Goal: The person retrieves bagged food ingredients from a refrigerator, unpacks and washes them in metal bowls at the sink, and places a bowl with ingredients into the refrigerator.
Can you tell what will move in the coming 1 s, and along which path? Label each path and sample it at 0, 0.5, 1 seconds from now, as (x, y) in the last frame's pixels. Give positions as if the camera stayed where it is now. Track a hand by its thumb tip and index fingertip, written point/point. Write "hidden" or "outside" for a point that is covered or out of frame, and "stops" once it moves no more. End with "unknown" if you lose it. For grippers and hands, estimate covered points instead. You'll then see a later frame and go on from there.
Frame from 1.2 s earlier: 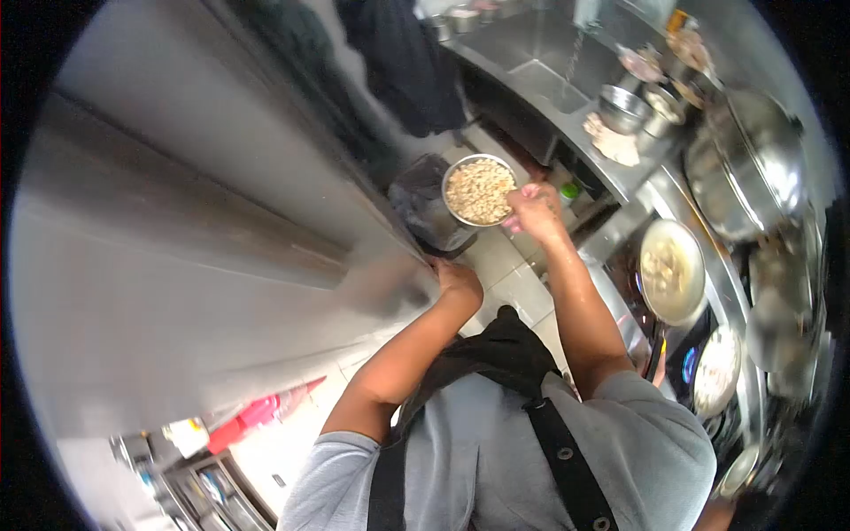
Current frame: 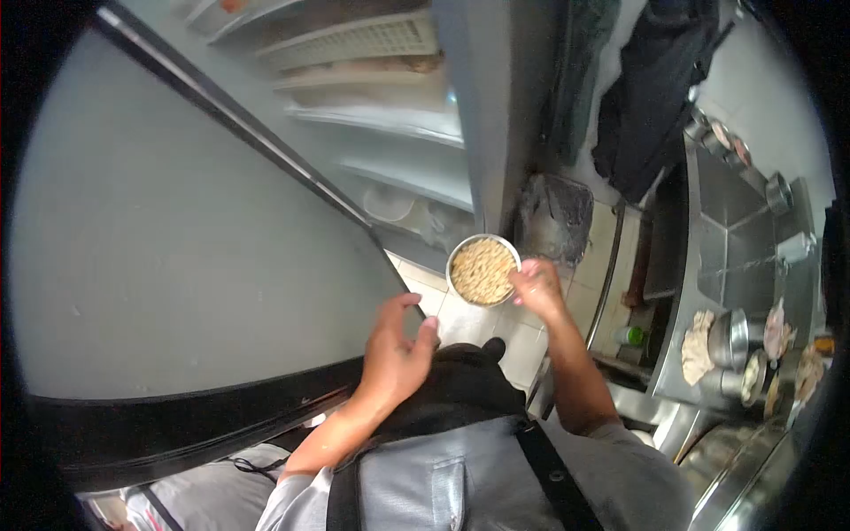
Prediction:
metal bowl of pale beans: (482, 269) (418, 258) (396, 168)
grey refrigerator door: (186, 265) (193, 291) (224, 291)
left hand: (431, 319)/(415, 296) (297, 343)/(293, 337) (321, 320)/(322, 316)
right hand: (512, 270)/(517, 281) (442, 256)/(447, 264) (408, 174)/(410, 180)

